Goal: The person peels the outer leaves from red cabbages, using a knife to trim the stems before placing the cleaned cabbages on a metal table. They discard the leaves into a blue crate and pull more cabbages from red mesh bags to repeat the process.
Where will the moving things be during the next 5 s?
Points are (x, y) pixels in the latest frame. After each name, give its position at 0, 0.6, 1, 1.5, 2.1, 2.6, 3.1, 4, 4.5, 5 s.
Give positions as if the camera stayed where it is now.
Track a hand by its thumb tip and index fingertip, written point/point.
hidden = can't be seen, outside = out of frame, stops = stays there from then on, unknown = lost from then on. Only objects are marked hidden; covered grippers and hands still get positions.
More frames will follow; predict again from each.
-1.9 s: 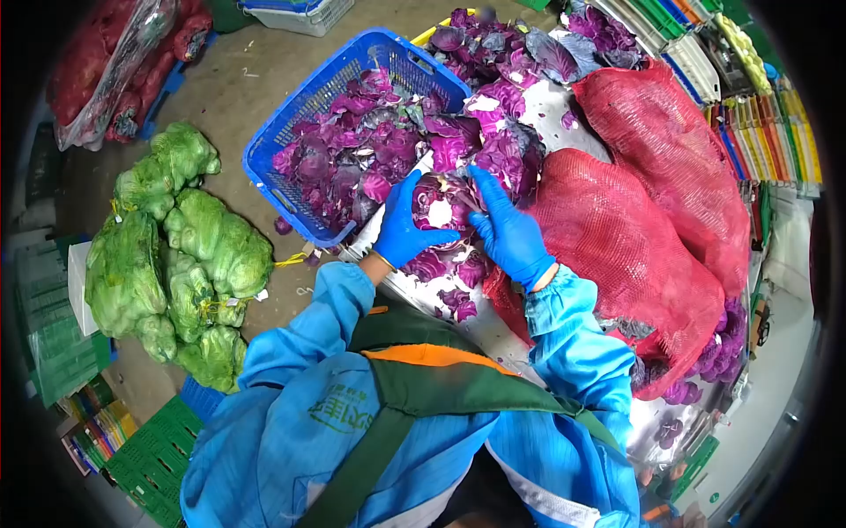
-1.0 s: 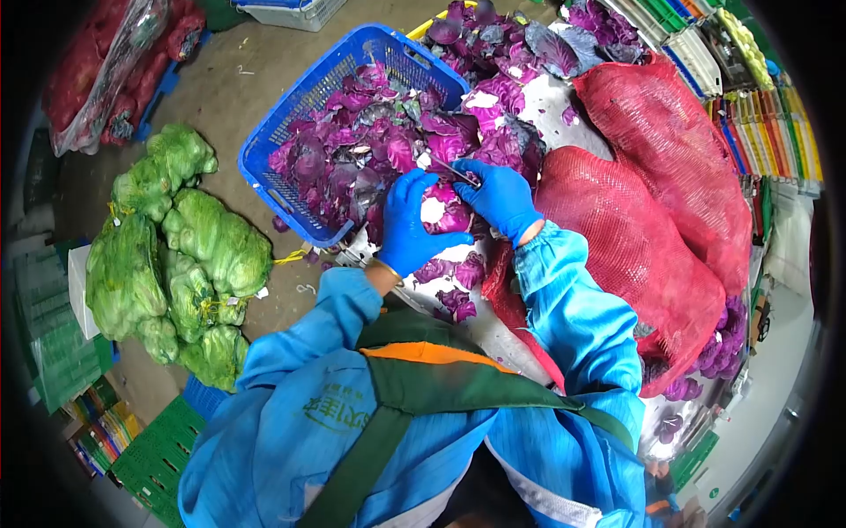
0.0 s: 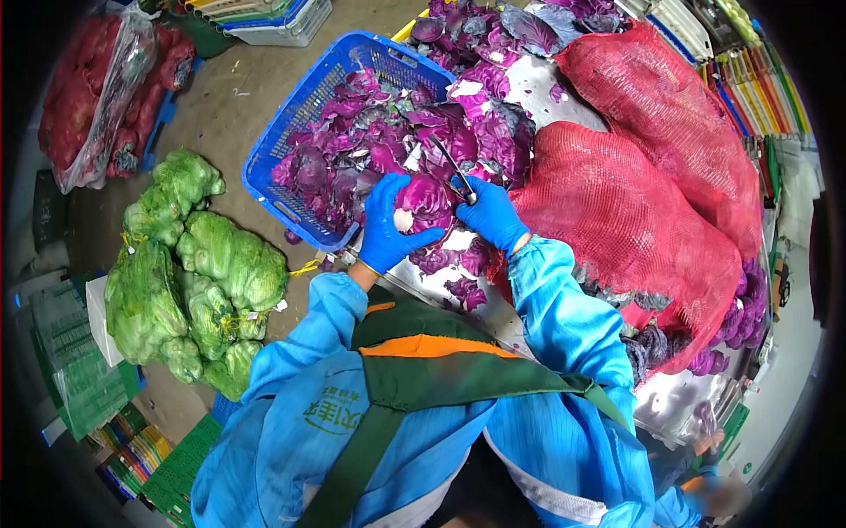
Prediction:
red cabbage: (424, 206) (413, 212) (412, 220) (396, 218) (409, 218) (410, 225) (401, 224) (402, 227) (406, 233) (372, 238)
knife: (459, 176) (433, 187) (477, 150) (506, 171) (453, 192) (457, 196) (470, 190) (478, 188) (469, 182) (479, 171)
left hand: (436, 231)/(404, 177) (425, 241)/(391, 187) (422, 252)/(388, 197) (409, 243)/(367, 204) (425, 228)/(384, 192) (429, 242)/(384, 204) (404, 232)/(373, 204) (407, 241)/(382, 207) (408, 260)/(378, 206) (386, 265)/(355, 203)
right hand: (453, 206)/(452, 184) (442, 217)/(434, 182) (458, 179)/(460, 178) (472, 183)/(485, 179) (433, 224)/(447, 221) (437, 224)/(446, 221) (459, 216)/(463, 203) (463, 211)/(461, 198) (439, 194)/(443, 200) (452, 185)/(455, 188)

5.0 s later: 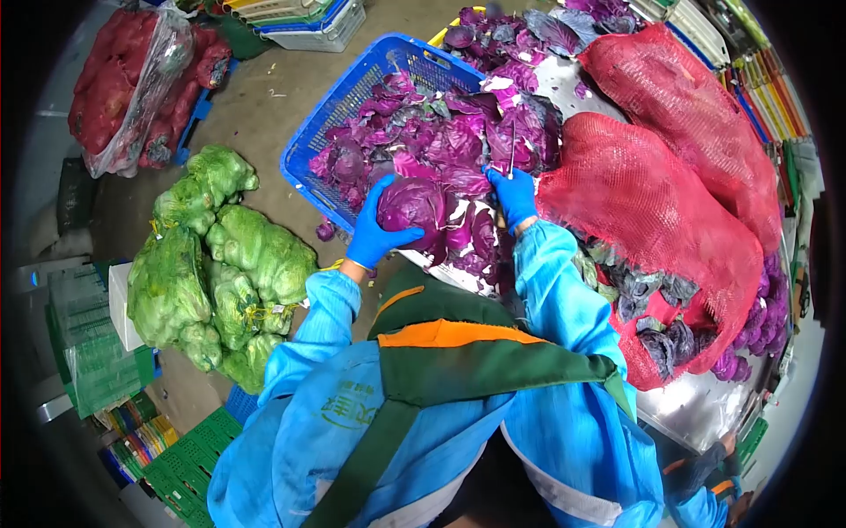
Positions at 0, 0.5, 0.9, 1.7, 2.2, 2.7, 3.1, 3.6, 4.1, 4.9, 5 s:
red cabbage: (411, 210) (413, 189) (397, 174) (385, 169) (382, 160) (393, 161) (413, 184) (420, 195) (424, 193) (431, 196) (431, 197)
knife: (512, 158) (442, 169) (465, 141) (541, 130) (515, 123) (480, 128) (448, 162) (477, 164) (431, 166) (484, 145) (454, 169)
left hand: (423, 236)/(396, 177) (429, 216)/(389, 156) (400, 196)/(364, 141) (365, 191)/(363, 138) (343, 168)/(364, 148) (340, 148)/(393, 141) (379, 156)/(412, 162) (416, 209)/(411, 172) (421, 199)/(420, 167) (424, 217)/(427, 167) (424, 214)/(429, 164)
right hand: (487, 171)/(489, 175) (446, 201)/(444, 160) (454, 180)/(467, 143) (510, 145)/(520, 136) (473, 134)/(480, 128) (450, 149)/(455, 139) (438, 189)/(445, 127) (465, 195)/(458, 172) (446, 195)/(434, 157) (481, 163)/(473, 138) (456, 198)/(442, 156)

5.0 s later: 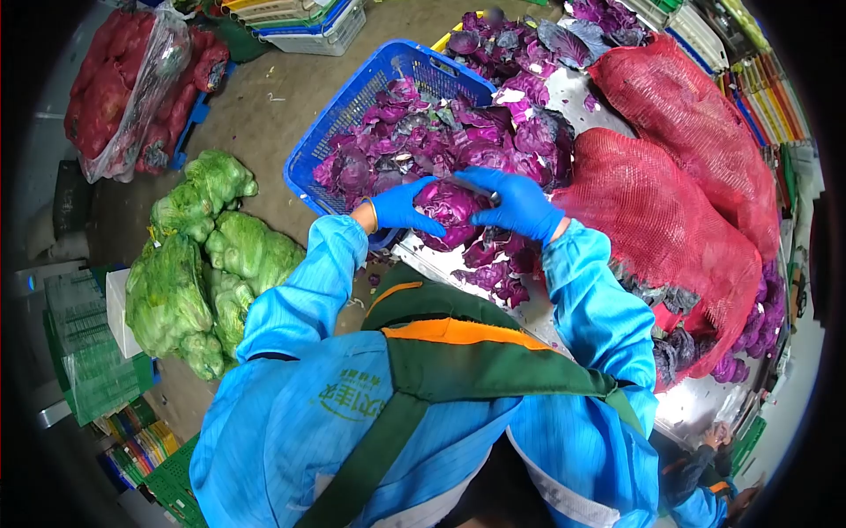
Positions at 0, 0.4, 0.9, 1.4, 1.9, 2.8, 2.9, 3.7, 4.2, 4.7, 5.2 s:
red cabbage: (447, 214) (449, 217) (455, 219) (438, 221) (447, 202) (373, 176) (370, 161) (408, 155) (419, 158) (430, 166) (448, 204)
knife: (473, 189) (455, 185) (455, 186) (511, 179) (478, 174) (489, 172) (468, 148) (462, 153) (476, 158) (478, 149) (479, 186)
bunch of loose purple cabbage leaves: hidden hidden hidden (498, 253) (498, 253) (464, 172) (428, 147) hidden hidden hidden hidden
left hand: (441, 233)/(444, 179) (442, 238)/(441, 180) (452, 249)/(456, 194) (432, 257)/(428, 189) (456, 222)/(442, 169) (369, 188)/(345, 155) (378, 178)/(335, 138) (429, 186)/(386, 127) (435, 192)/(395, 128) (407, 160)/(419, 149) (450, 203)/(430, 181)
right hand: (475, 218)/(462, 175) (460, 219)/(456, 181) (467, 232)/(462, 189) (484, 203)/(499, 176) (458, 204)/(469, 175) (468, 198)/(486, 180) (436, 172)/(453, 144) (441, 162)/(447, 142) (461, 173)/(464, 149) (457, 182)/(475, 139) (474, 217)/(479, 194)

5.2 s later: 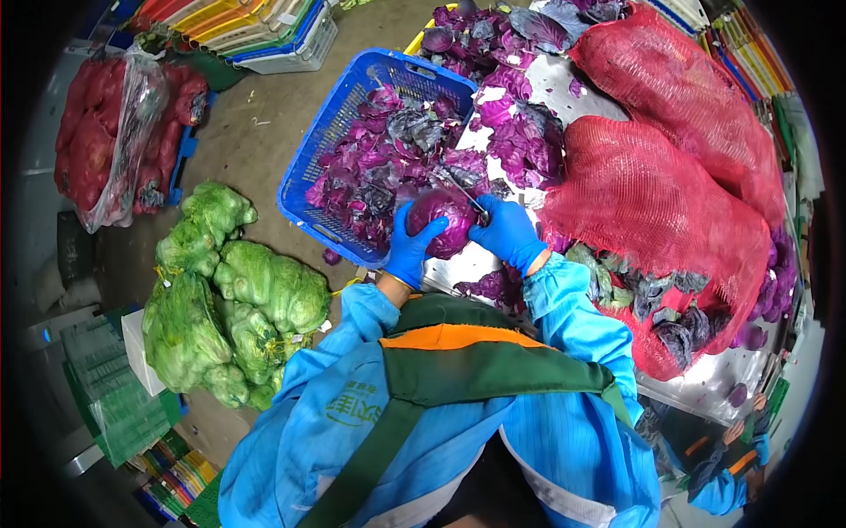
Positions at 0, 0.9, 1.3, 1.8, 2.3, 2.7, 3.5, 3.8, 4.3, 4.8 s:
red cabbage: (440, 222) (431, 214) (448, 221) (579, 260) (689, 397) (713, 383) hidden hidden hidden hidden
red cabbage with dark outer leaves: hidden hidden hidden (669, 337) (669, 337) (671, 336) (681, 355) (635, 318) (475, 258) (479, 249)
knife: (469, 199) (460, 219) (481, 219) (564, 316) (654, 416) (693, 396) (702, 372) (676, 346) (517, 285) (513, 259)
left hand: (442, 222)/(419, 199) (396, 196)/(436, 195) (423, 207)/(444, 209) (554, 306)/(560, 224) (650, 352)/(662, 329) (677, 353)/(674, 322) (678, 359)/(673, 340) (598, 310)/(619, 286) (490, 278)/(450, 223) (499, 258)/(456, 209)
right hand: (468, 233)/(471, 207) (465, 246)/(470, 225) (482, 221)/(481, 216) (606, 286)/(582, 266) (683, 423)/(683, 403) (710, 396)/(706, 393) (689, 375)/(690, 361) (652, 369)/(671, 332) (511, 299)/(514, 283) (516, 278)/(519, 269)

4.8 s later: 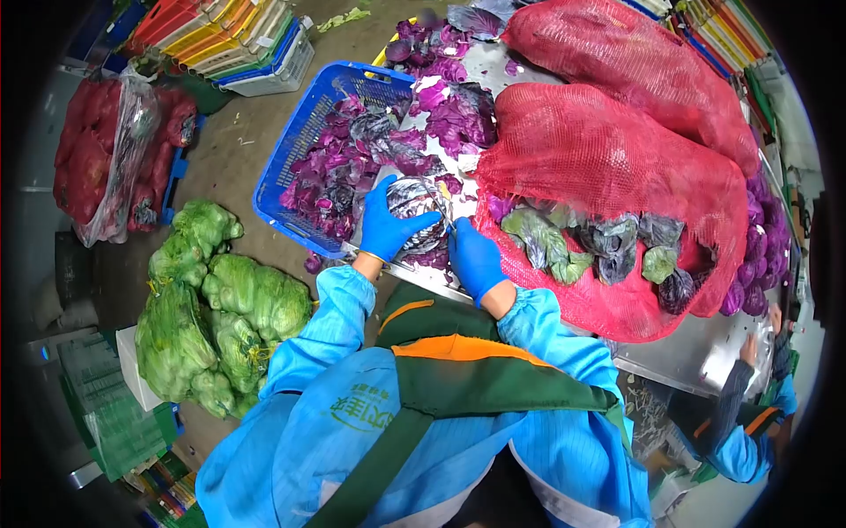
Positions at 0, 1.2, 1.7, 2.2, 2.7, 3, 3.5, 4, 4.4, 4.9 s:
red cabbage with dark outer leaves: (416, 215) (409, 184) (401, 188) (397, 188) (395, 189) (394, 187) (399, 191) (385, 186) (401, 186) (400, 198)
knife: (449, 220) (411, 107) (425, 143) (409, 153) (419, 180) (446, 153) (473, 164) (394, 154) (416, 134) (457, 173)
grey-purple outer cabbage leaf: hidden (349, 109) (324, 180) stops
left hand: (432, 218)/(390, 179) (397, 207)/(385, 172) (374, 192)/(344, 156) (401, 191)/(377, 170) (399, 183)/(368, 175) (390, 177)/(370, 174) (387, 178)/(374, 167) (384, 182)/(369, 179) (395, 187)/(376, 165) (398, 203)/(368, 169)
right hand: (454, 239)/(457, 231) (400, 127)/(411, 92) (411, 171)/(419, 161) (410, 186)/(409, 153) (411, 196)/(427, 157) (447, 175)/(448, 160) (471, 179)/(474, 167) (409, 171)/(402, 145) (422, 153)/(425, 139) (457, 192)/(465, 177)

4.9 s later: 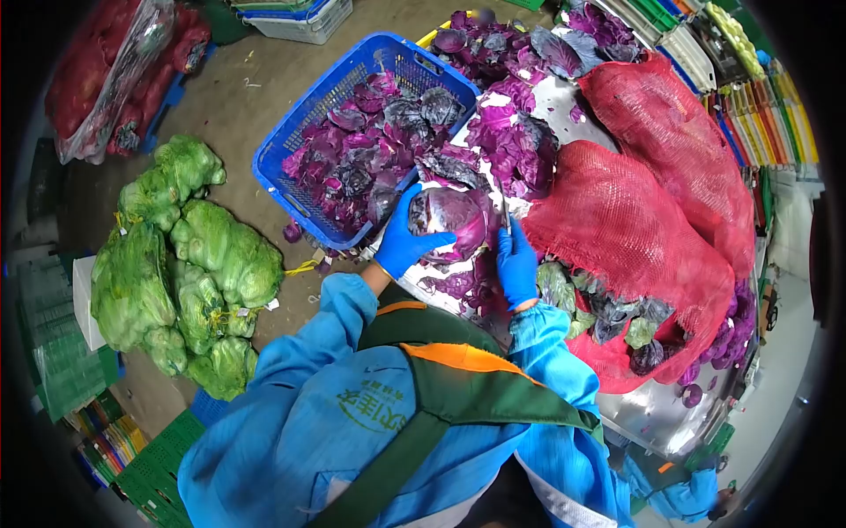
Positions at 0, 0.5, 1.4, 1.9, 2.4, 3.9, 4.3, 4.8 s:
red cabbage with dark outer leaves: (447, 223) (449, 209) (450, 209) (457, 217) (445, 214) (452, 207) (454, 210) (457, 213)
knife: (505, 211) (469, 210) (477, 205) (510, 171) (478, 177) (513, 163) (497, 185) (502, 203)
left hand: (448, 232)/(420, 181) (458, 222)/(437, 172) (458, 213)/(429, 177) (459, 237)/(431, 185) (427, 215)/(397, 176) (457, 240)/(424, 174) (463, 240)/(421, 181) (457, 253)/(430, 184)
right hand: (501, 231)/(511, 216) (477, 221)/(477, 177) (482, 227)/(496, 191) (509, 183)/(512, 178) (469, 199)/(475, 182) (517, 184)/(527, 168) (492, 205)/(498, 186) (494, 224)/(496, 193)

